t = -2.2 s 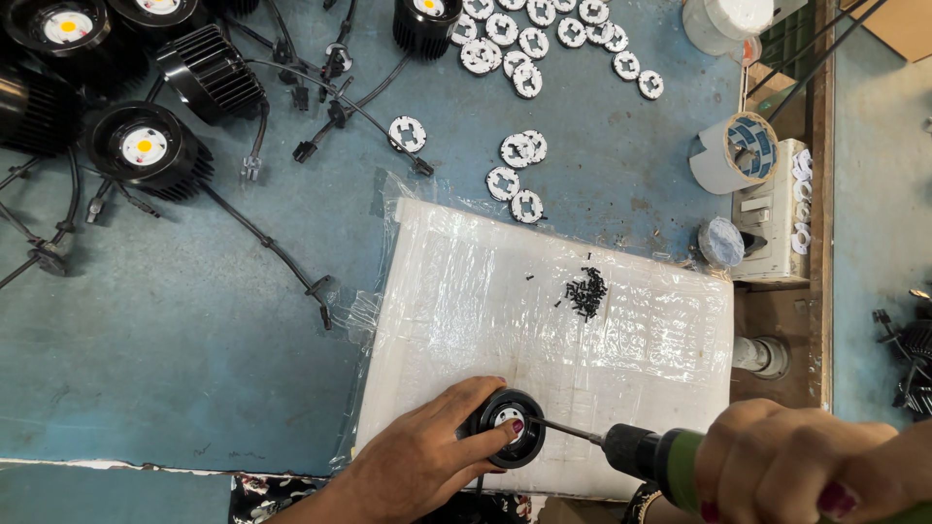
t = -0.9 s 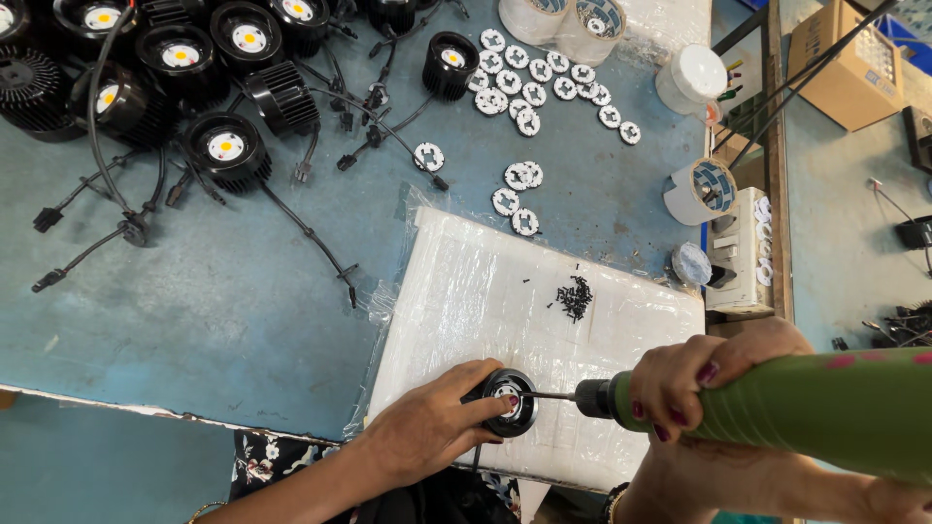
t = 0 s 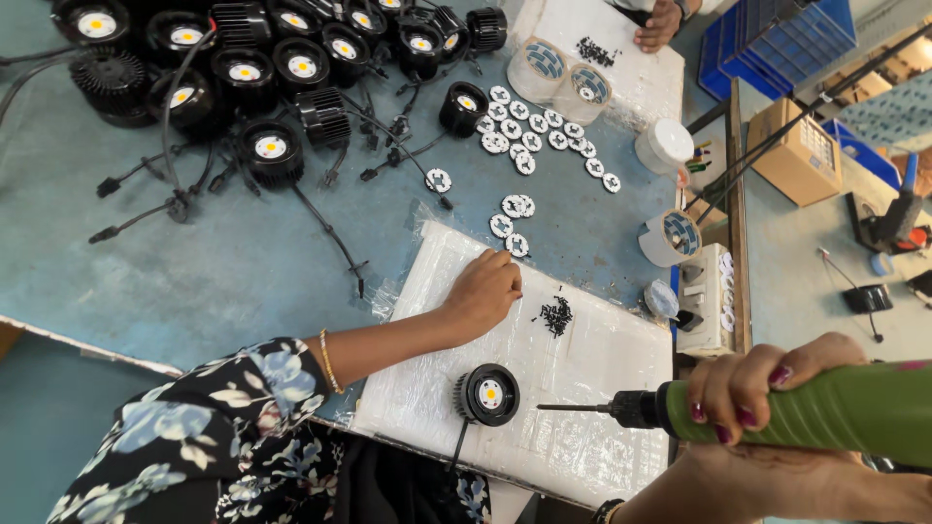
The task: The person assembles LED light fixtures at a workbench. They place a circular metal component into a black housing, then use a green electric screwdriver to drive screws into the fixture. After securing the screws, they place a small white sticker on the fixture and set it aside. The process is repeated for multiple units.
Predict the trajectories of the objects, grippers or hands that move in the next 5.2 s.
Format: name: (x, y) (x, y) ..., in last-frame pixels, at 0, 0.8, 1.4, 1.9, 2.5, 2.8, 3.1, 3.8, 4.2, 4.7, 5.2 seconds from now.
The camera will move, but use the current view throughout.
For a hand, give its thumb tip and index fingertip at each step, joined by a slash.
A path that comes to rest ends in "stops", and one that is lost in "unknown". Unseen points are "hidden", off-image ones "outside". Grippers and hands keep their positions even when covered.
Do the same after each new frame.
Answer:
green electric screwdriver: (772, 409) (771, 391) (772, 387) (770, 384) (744, 374) (730, 358) (711, 353) (700, 355) (732, 369) (719, 369) (718, 413)
left hand: (519, 294)/(513, 292) (544, 393)/(533, 384) (540, 408)/(513, 387) (543, 408)/(511, 385) (500, 434)/(512, 327) (495, 447)/(502, 330) (501, 445)/(511, 338) (499, 439)/(504, 344) (503, 440)/(505, 349) (498, 443)/(502, 355) (504, 446)/(501, 365)
right hand: (893, 452)/(792, 385) outside/(836, 387) outside/(825, 388) outside/(813, 387) (902, 462)/(740, 379) (828, 462)/(690, 359) (801, 453)/(672, 343) (791, 448)/(629, 358) (836, 457)/(705, 363) (824, 454)/(700, 362) (772, 452)/(718, 394)

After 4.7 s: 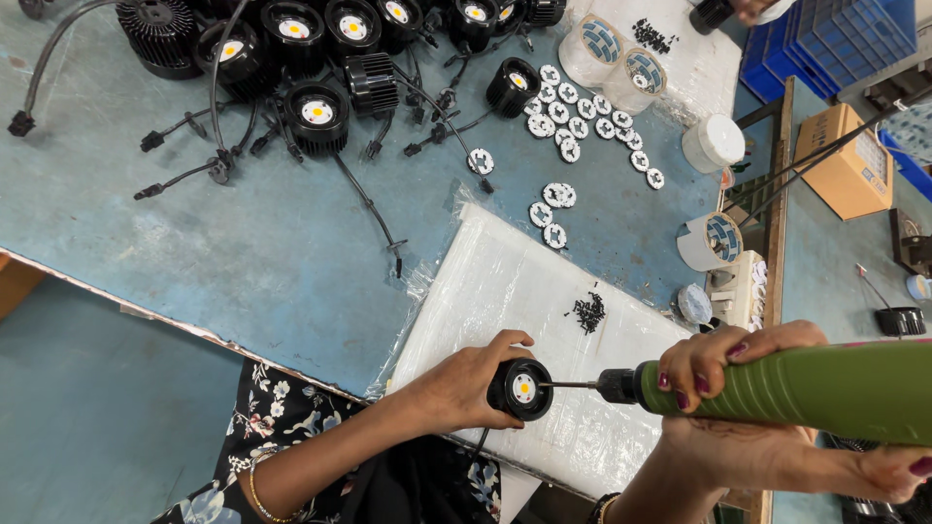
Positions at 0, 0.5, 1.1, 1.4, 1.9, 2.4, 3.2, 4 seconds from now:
green electric screwdriver: (772, 389) (756, 428) (776, 462) (772, 464) (775, 459) (765, 468) (754, 474) (784, 408)
left hand: (517, 433)/(528, 346) (524, 437)/(526, 356) (521, 430)/(535, 363) (520, 432)/(536, 367) (523, 434)/(536, 370) (523, 438)/(539, 370) (524, 433)/(541, 363) (522, 417)/(535, 349)
right hand: (892, 493)/(744, 377) (816, 478)/(756, 410) (839, 483)/(762, 429) outside/(757, 434) (757, 449)/(723, 457) (847, 487)/(770, 472) (782, 494)/(721, 458) (894, 424)/(783, 379)

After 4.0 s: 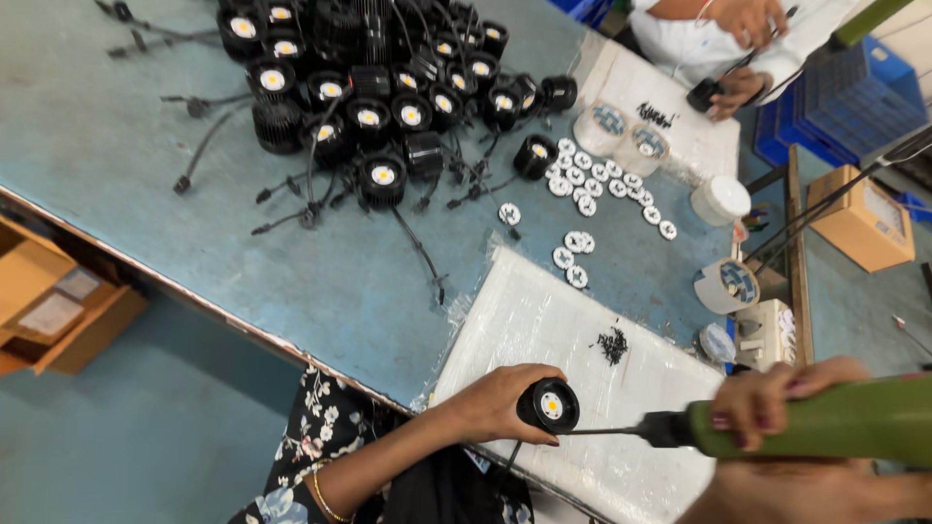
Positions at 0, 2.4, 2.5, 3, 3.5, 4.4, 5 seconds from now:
black LED fixture with white disc: (549, 406) outside outside outside outside hidden hidden
green electric screwdriver: (801, 422) outside stops
right hand: (907, 433)/(800, 399) outside outside outside outside unknown

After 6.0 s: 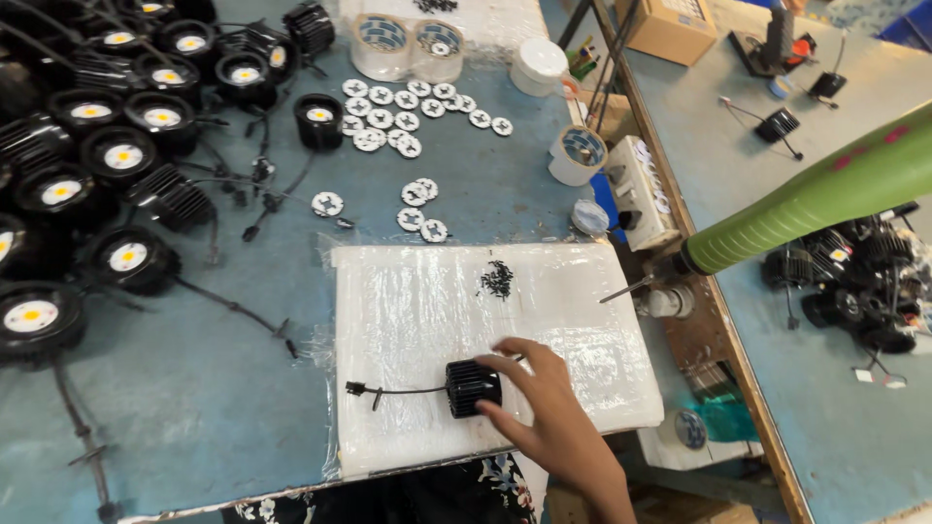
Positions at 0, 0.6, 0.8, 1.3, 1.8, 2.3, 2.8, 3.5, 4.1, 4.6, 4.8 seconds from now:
black finned housing with loose LED chip: (473, 387) (465, 385) (456, 406) (415, 399) (427, 396) (416, 385) (415, 377) (455, 389) (473, 418) (461, 420) (457, 418)
left hand: outside/(460, 449) (485, 413)/(463, 341) (463, 443)/(452, 380) (450, 431)/(420, 356) (456, 435)/(446, 360) (439, 396)/(422, 343) (437, 386)/(421, 335) (489, 423)/(453, 356) (500, 454)/(475, 377) (471, 439)/(466, 405) (452, 424)/(448, 420)
right hand: (483, 411)/(487, 363) (499, 400)/(498, 391) (499, 400)/(495, 376) (443, 442)/(443, 408) (447, 434)/(440, 443) (445, 431)/(445, 452) (460, 443)/(461, 466) (538, 412)/(530, 398) (487, 424)/(480, 410) (474, 414)/(478, 421) (465, 412)/(471, 414)

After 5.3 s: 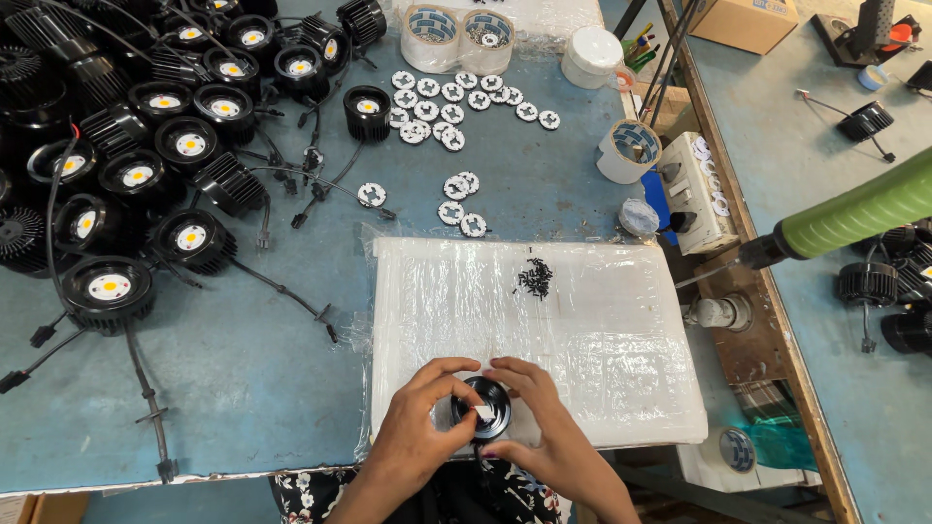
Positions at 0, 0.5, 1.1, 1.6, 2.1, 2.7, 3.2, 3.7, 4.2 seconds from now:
black finned housing with loose LED chip: (482, 409) (479, 410) (480, 405) (472, 404) (470, 401) (471, 398) (474, 393) (475, 388) (477, 385)
thin paste applicator stick: hidden hidden hidden (677, 216) (647, 220) (648, 207) (660, 210) (653, 216) (652, 221)
left hand: (474, 416)/(472, 408) (470, 420)/(464, 407) (475, 419)/(472, 411) (482, 414)/(477, 407) (475, 412)/(474, 404) (474, 408)/(473, 402) (480, 404)/(476, 398) (490, 396)/(483, 390) (495, 394)/(489, 385)
right hand: (482, 455)/(491, 373) (485, 419)/(491, 417) (629, 251)/(632, 228) (650, 217)/(652, 213) (647, 219)/(640, 216) (657, 208)/(649, 198) (667, 200)/(658, 195) (661, 215)/(650, 214) (666, 221)/(654, 212)

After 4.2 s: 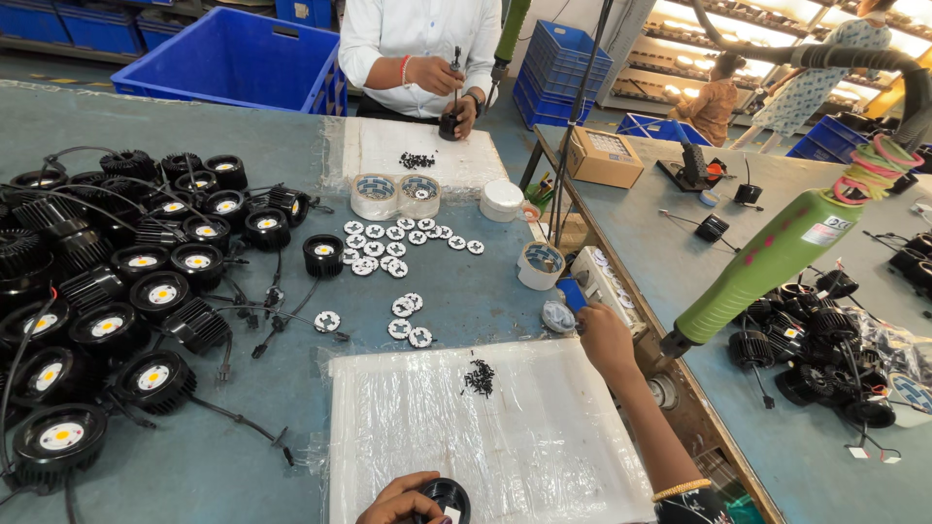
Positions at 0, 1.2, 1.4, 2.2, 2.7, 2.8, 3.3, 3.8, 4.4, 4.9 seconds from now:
left hand: (459, 510)/(452, 503) (454, 485)/(458, 494) (453, 490)/(458, 497) (457, 481)/(464, 489) (457, 477)/(468, 480) (460, 475)/(471, 476) (463, 469)/(483, 471) (454, 474)/(468, 478) (457, 477)/(468, 482) (452, 504)/(458, 498)
right hand: (582, 318)/(572, 312) (577, 297)/(570, 293) (577, 305)/(570, 304) (580, 341)/(574, 339) (588, 320)/(580, 314) (583, 323)/(574, 320) (595, 323)/(588, 325) (586, 318)/(576, 315) (579, 319)/(569, 311) (584, 323)/(575, 320)

